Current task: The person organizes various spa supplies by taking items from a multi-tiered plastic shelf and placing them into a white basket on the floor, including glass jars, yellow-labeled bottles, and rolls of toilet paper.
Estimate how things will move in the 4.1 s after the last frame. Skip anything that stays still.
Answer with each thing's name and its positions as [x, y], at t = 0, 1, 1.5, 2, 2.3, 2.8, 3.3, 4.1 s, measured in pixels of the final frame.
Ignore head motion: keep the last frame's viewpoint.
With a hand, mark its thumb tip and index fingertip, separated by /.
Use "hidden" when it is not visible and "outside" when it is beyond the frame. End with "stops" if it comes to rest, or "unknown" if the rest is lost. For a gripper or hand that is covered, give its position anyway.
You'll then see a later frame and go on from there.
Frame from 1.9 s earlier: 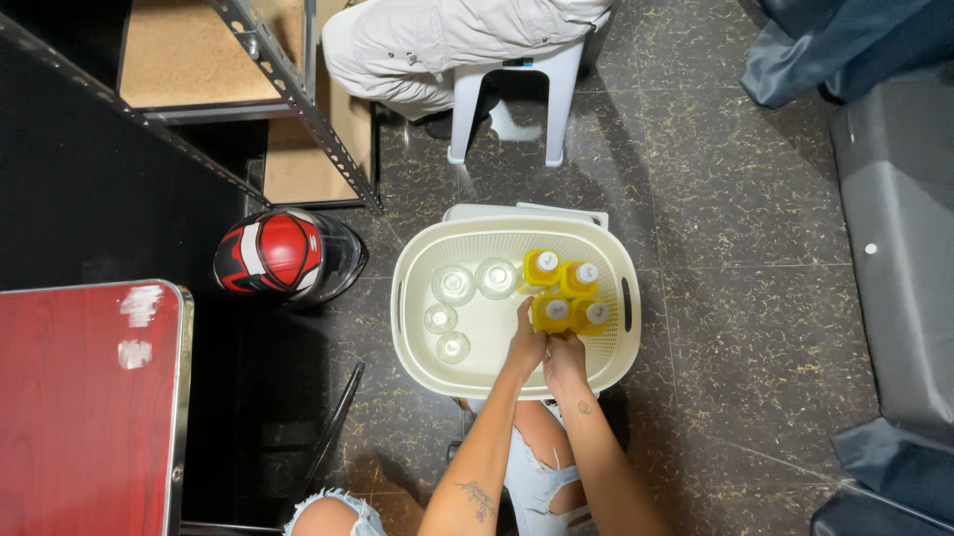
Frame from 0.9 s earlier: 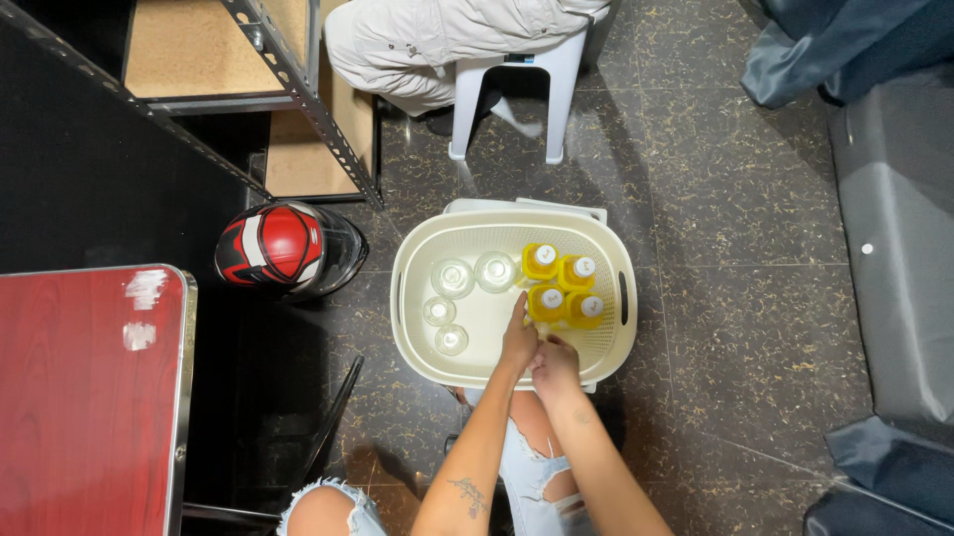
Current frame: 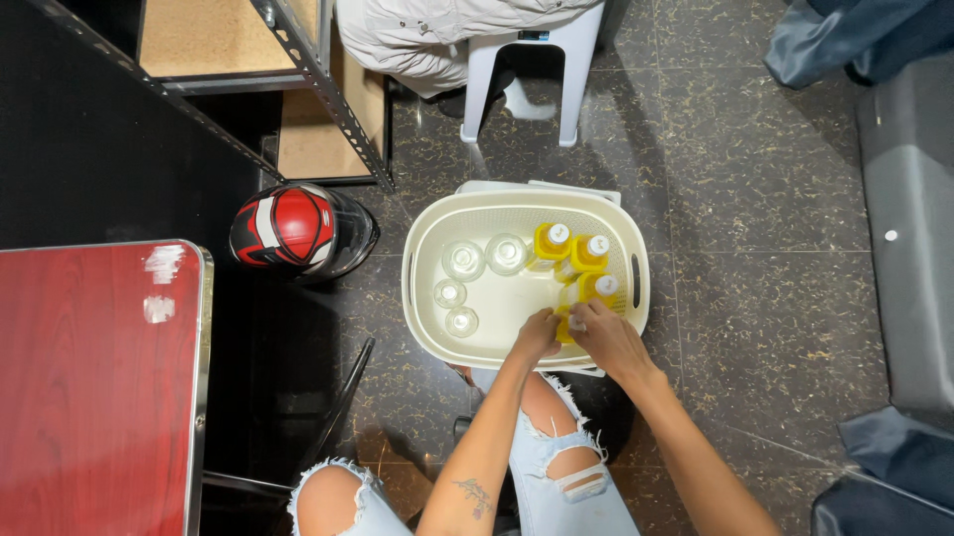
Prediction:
yellow bottle with white cap: [571, 325] [562, 291] [560, 292] [559, 294] [562, 294] [552, 303] stops
left hand: [558, 312]/[551, 308] [550, 290]/[537, 291] [540, 291]/[536, 283] [543, 289]/[539, 279] [546, 290]/[541, 279] [541, 303]/[537, 296] [380, 431]/[393, 387] unknown
right hand: [575, 331]/[574, 316] [559, 296]/[558, 278] [596, 310]/[610, 281] [589, 296]/[606, 277] [591, 295]/[608, 276] [596, 313]/[632, 281] [429, 414]/[422, 382] unknown

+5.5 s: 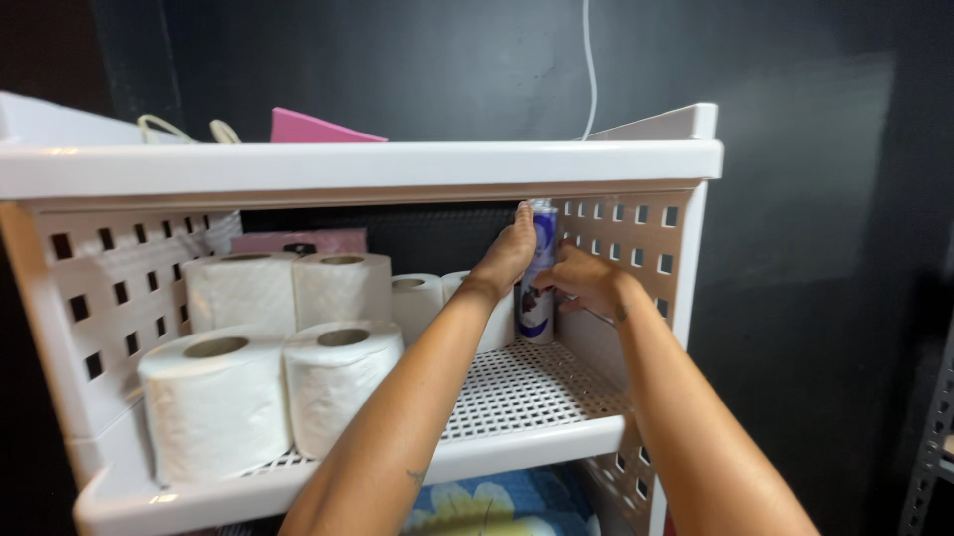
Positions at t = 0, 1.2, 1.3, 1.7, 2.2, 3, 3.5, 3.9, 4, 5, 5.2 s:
purple powder bottle with white top: [537, 272] [605, 313] [682, 309] outside hidden hidden hidden hidden hidden hidden hidden
left hand: [529, 197]/[539, 238] [571, 310]/[549, 228] [640, 386]/[598, 231] outside unknown
right hand: [526, 287]/[553, 255] [576, 375]/[610, 287] [651, 404]/[678, 300] outside unknown

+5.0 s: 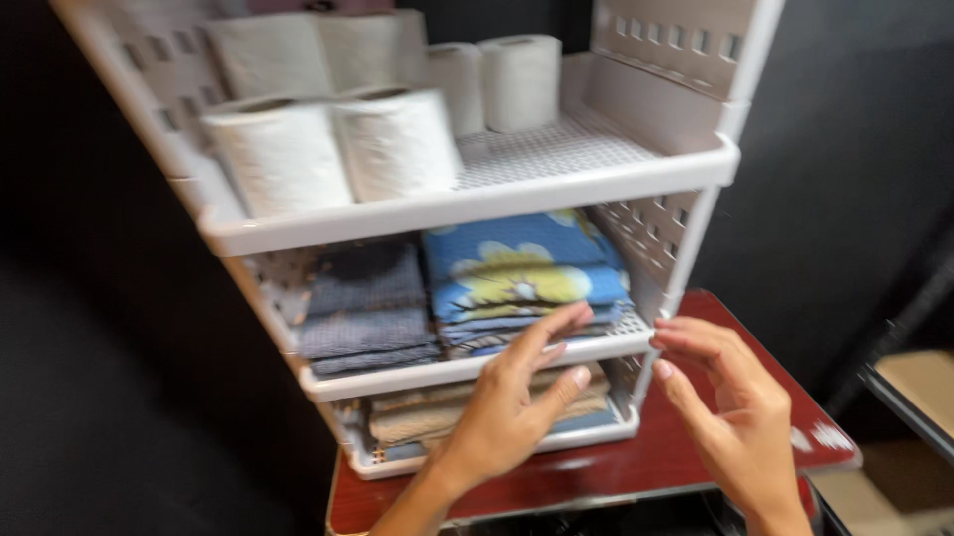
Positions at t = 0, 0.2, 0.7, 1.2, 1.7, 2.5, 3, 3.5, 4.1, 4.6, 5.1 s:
white toilet paper roll: [373, 52] [373, 52] [373, 52] [377, 47] outside [762, 218] outside outside outside outside hidden
left hand: [585, 375]/[584, 306] [428, 289]/[414, 213] outside outside/[332, 25] [338, 39]/outside [607, 257]/[746, 124] outside outside outside outside outside
right hand: [663, 371]/[659, 340] [553, 284]/[550, 255] [403, 24]/outside [398, 83]/[420, 7] [406, 44]/outside [750, 281]/[906, 189] outside outside outside outside outside

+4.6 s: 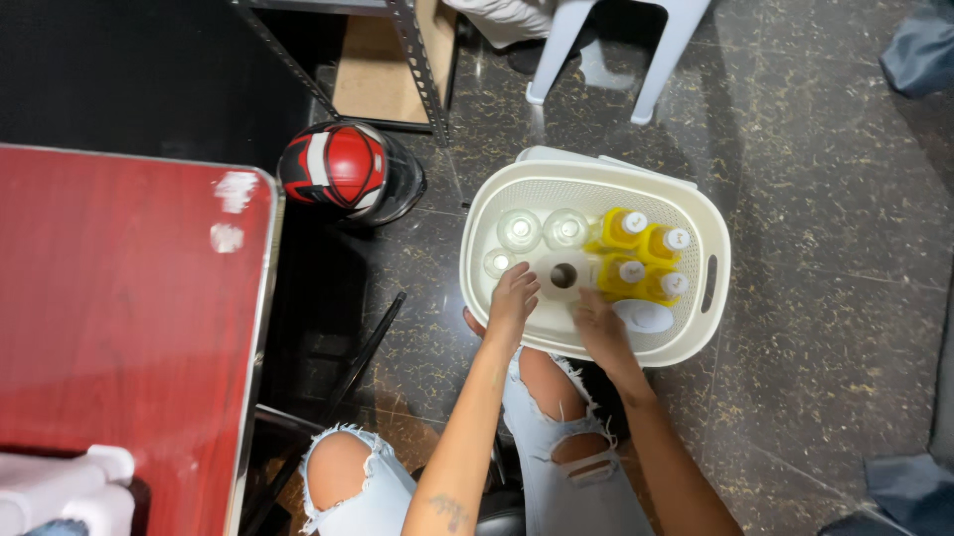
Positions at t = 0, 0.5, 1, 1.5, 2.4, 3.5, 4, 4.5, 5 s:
white toilet paper roll: hidden hidden hidden hidden hidden hidden hidden [541, 358] [577, 325]
left hand: [529, 284]/[523, 264] [349, 465]/[354, 422] unknown
right hand: [579, 308]/[582, 286] [510, 338]/[497, 323] outside unknown

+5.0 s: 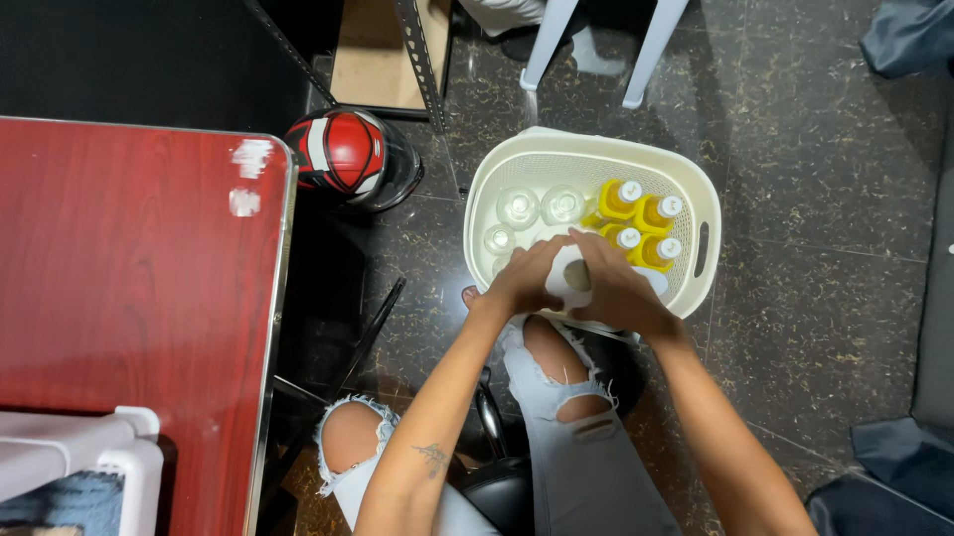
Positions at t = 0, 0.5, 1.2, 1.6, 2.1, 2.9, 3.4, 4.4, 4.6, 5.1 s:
small clear glass jar: hidden [512, 265] [512, 265] [512, 265] [512, 265] [512, 265] [512, 265] [524, 281] [523, 271] [524, 269]
left hand: [564, 308]/[579, 244] [537, 240]/[532, 259] [549, 206]/[545, 232] [557, 202]/[544, 234] [550, 215]/[533, 244] [546, 255]/[544, 252] [560, 275]/[552, 280] [526, 261]/[504, 237] [527, 255]/[501, 230] [519, 249]/[502, 240]
right hand: [561, 313]/[566, 229] [588, 312]/[580, 256] [567, 311]/[567, 257] [566, 309]/[569, 255] [560, 305]/[558, 255] [565, 304]/[555, 258] [575, 290]/[565, 265] [511, 280]/[520, 277] [523, 279]/[525, 273] [516, 268]/[523, 248]

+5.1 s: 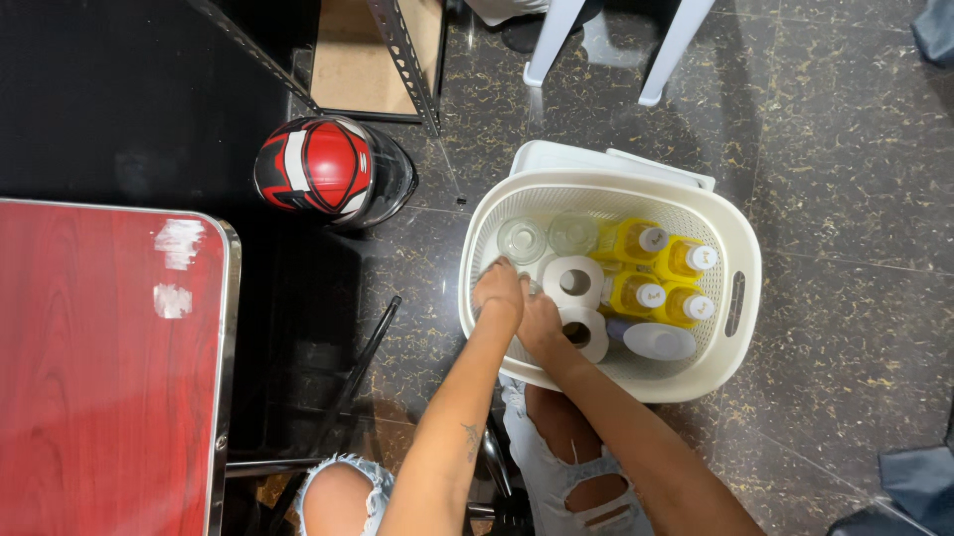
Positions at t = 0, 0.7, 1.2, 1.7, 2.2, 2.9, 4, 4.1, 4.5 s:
left hand: [516, 279]/[497, 267] [513, 287]/[498, 261] [492, 294]/[493, 263] outside unknown
right hand: [512, 299]/[521, 277] [530, 320]/[523, 307] [509, 323]/[497, 311] [451, 430]/[430, 407] unknown

